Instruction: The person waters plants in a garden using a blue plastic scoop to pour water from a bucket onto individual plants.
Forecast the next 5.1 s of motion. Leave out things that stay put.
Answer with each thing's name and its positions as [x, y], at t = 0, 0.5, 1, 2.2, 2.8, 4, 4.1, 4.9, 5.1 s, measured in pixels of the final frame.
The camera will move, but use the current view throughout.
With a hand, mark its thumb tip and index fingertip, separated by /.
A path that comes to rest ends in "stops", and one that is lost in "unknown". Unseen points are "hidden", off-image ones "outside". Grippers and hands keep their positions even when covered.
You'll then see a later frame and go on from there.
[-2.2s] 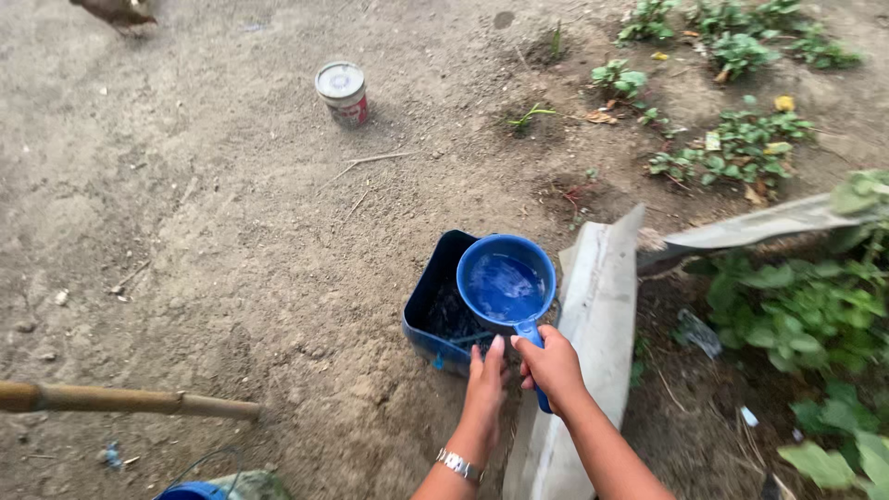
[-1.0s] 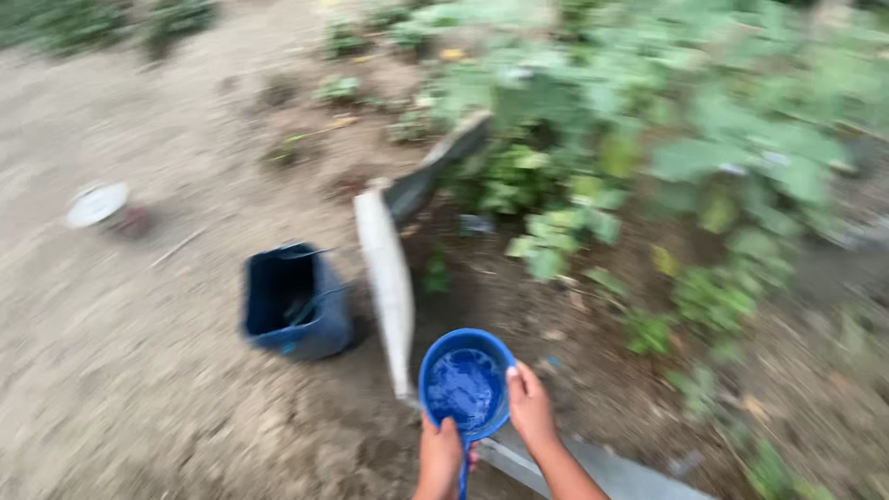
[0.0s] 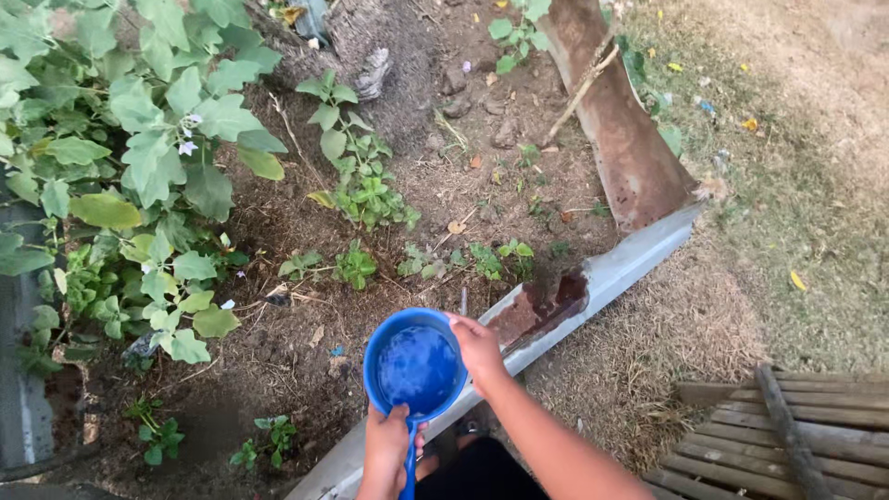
blue plastic scoop: [415, 368] [396, 324] [381, 242] [374, 149] [323, 92] [310, 76] [312, 76] [333, 89] [337, 96]
left hand: [403, 406]/[400, 399] [386, 360]/[384, 353] [380, 276]/[380, 274] [369, 173]/[361, 168] [328, 120]/[284, 93] [306, 95]/[283, 87] [306, 91]/[282, 83] [350, 98]/[306, 104] [355, 108]/[311, 114]
right hand: [452, 324]/[443, 318] [450, 263]/[441, 259] [454, 187]/[439, 188] [509, 116]/[501, 117] [378, 111]/[369, 115] [474, 32]/[465, 37] [454, 43]/[446, 47] [354, 94]/[348, 105] [356, 107]/[352, 115]

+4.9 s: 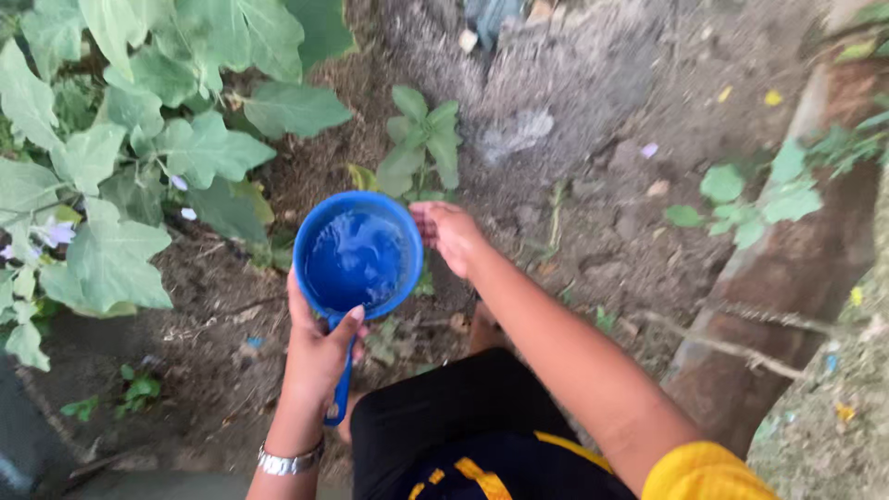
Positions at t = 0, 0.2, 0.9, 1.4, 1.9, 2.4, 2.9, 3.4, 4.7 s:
blue plastic scoop: [357, 260] [361, 261] [359, 247] [353, 232] [324, 204] [306, 204] [324, 239] [282, 242] [305, 273]
left hand: [360, 309]/[298, 257] [361, 317]/[300, 266] [363, 309]/[295, 245] [353, 294]/[280, 226] [325, 265]/[246, 198] [305, 281]/[218, 199] [324, 301]/[249, 233] [290, 310]/[200, 243] [308, 342]/[231, 273]
right hand: [428, 203]/[409, 207] [421, 209]/[407, 216] [422, 197]/[410, 203] [429, 189]/[415, 188] [406, 176]/[392, 181] [427, 165]/[413, 170] [405, 188]/[389, 192] [404, 186]/[393, 188] [396, 200]/[385, 206]

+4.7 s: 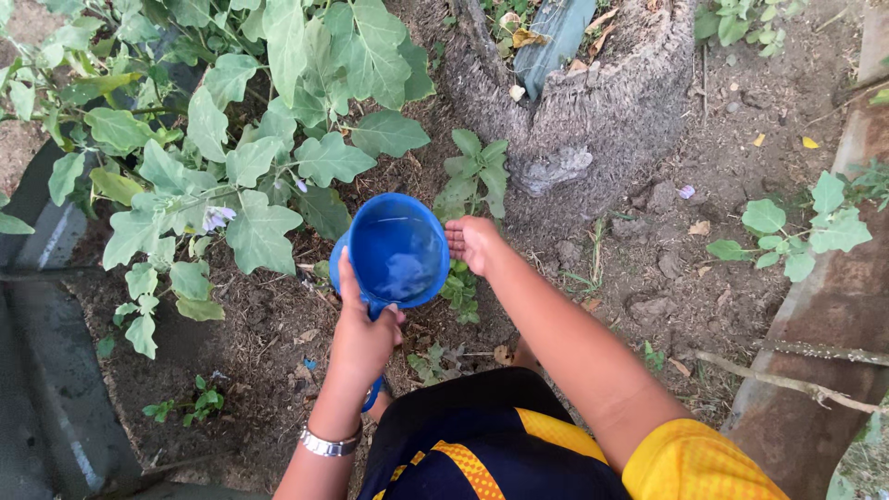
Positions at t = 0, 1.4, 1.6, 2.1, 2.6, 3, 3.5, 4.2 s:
blue plastic scoop: [393, 254] [432, 206] [439, 195] [421, 221] [428, 183] [405, 207] [430, 273] [534, 267]
left hand: [391, 312]/[340, 251] [444, 249]/[394, 193] [442, 241]/[386, 203] [433, 263]/[373, 220] [439, 230]/[381, 181] [417, 246]/[365, 212] [431, 312]/[399, 274] [508, 281]/[506, 255]
right hand: [454, 221]/[444, 228] [492, 211]/[479, 210] [494, 172]/[481, 169] [493, 190]/[486, 193] [476, 159]/[471, 161] [458, 198]/[451, 199] [524, 285]/[522, 277] outside

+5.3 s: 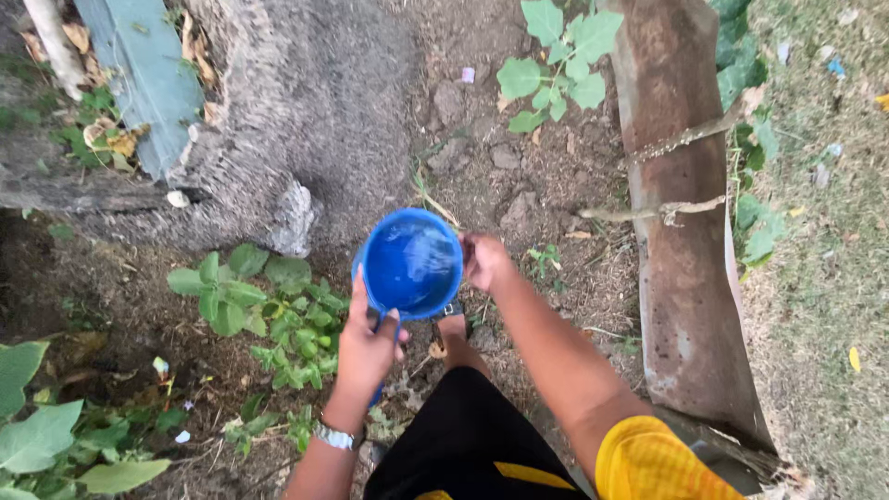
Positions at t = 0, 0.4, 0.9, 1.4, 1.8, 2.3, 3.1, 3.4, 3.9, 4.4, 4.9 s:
blue plastic scoop: [410, 268] [402, 258] [424, 250] [417, 253] [424, 243] [405, 240] [409, 258] [408, 257] [412, 245] [565, 303] [564, 281]
left hand: [396, 314]/[356, 266] [393, 309]/[356, 255] [412, 302]/[376, 242] [414, 305]/[377, 244] [420, 296]/[382, 234] [405, 299]/[365, 237] [409, 315]/[375, 253] [401, 306]/[352, 255] [399, 316]/[346, 247] [523, 360]/[542, 276] [527, 323]/[525, 244]
right hand: [469, 234]/[460, 238] [478, 225]/[469, 227] [479, 220]/[470, 221] [478, 228]/[471, 228] [485, 212]/[466, 214] [480, 218]/[469, 221] [473, 219]/[451, 222] [477, 229]/[462, 233] [554, 198]/[534, 200] [605, 279]/[580, 275] [631, 302]/[610, 300]

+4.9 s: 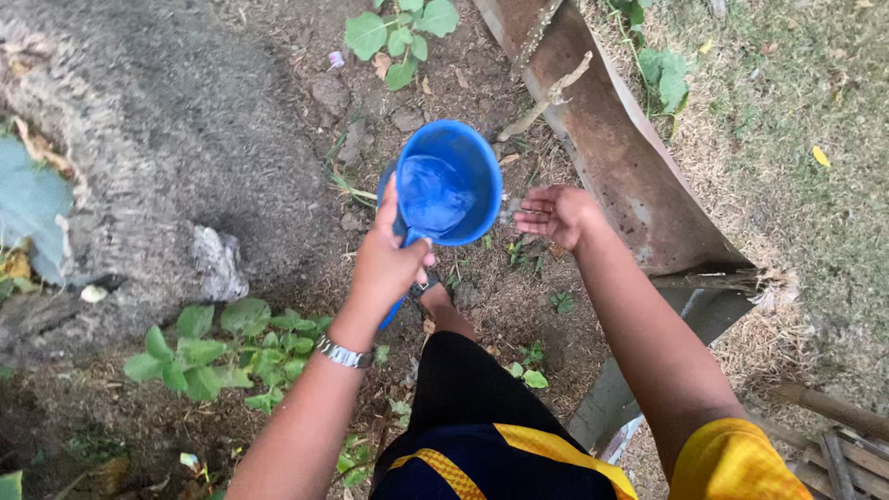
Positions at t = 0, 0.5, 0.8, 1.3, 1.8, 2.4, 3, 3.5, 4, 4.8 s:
blue plastic scoop: [443, 187] [468, 168] [491, 164] [484, 154] [535, 163] [515, 176] [507, 158] [492, 117] [567, 121] [497, 133]
left hand: [427, 243]/[392, 171] [436, 217]/[428, 140] [460, 209]/[464, 136] [436, 189]/[436, 114] [488, 203]/[517, 128] [469, 216]/[473, 141] [449, 186]/[476, 112] [433, 153]/[476, 86] [494, 141]/[532, 54] [436, 168]/[493, 104]
right hand: [545, 187]/[527, 195] [543, 198]/[527, 199] [522, 194]/[502, 189] [564, 197]/[551, 201] [538, 209]/[528, 202] [543, 216]/[523, 216] [528, 231]/[514, 221] [504, 179]/[494, 167] [600, 202]/[583, 193] [526, 200]/[514, 178]

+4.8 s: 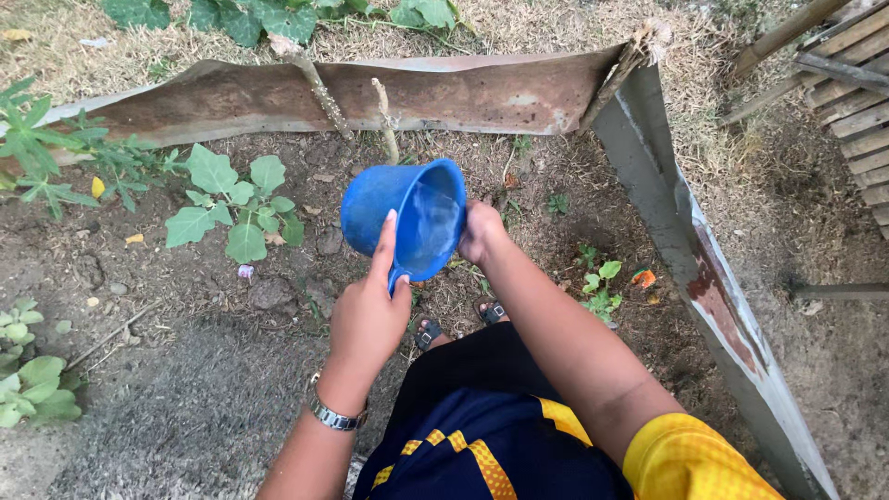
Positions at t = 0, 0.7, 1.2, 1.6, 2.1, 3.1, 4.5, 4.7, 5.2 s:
blue plastic scoop: [408, 221] [444, 205] [445, 211] [448, 209] [504, 189] [511, 174] [437, 276] [372, 279] [299, 121]
left hand: [406, 282]/[385, 212] [431, 265]/[406, 192] [432, 270]/[422, 202] [430, 265]/[396, 202] [493, 246]/[453, 183] [513, 231]/[472, 176] [456, 315]/[399, 302] [405, 325]/[339, 305] [345, 182]/[284, 106]
right hand: [463, 202]/[440, 202] [500, 184]/[488, 187] [480, 221]/[464, 220] [476, 209]/[471, 211] [632, 140]/[621, 144] [558, 154]/[541, 166] [530, 195]/[521, 199] [488, 188]/[478, 196] [387, 108]/[379, 114]

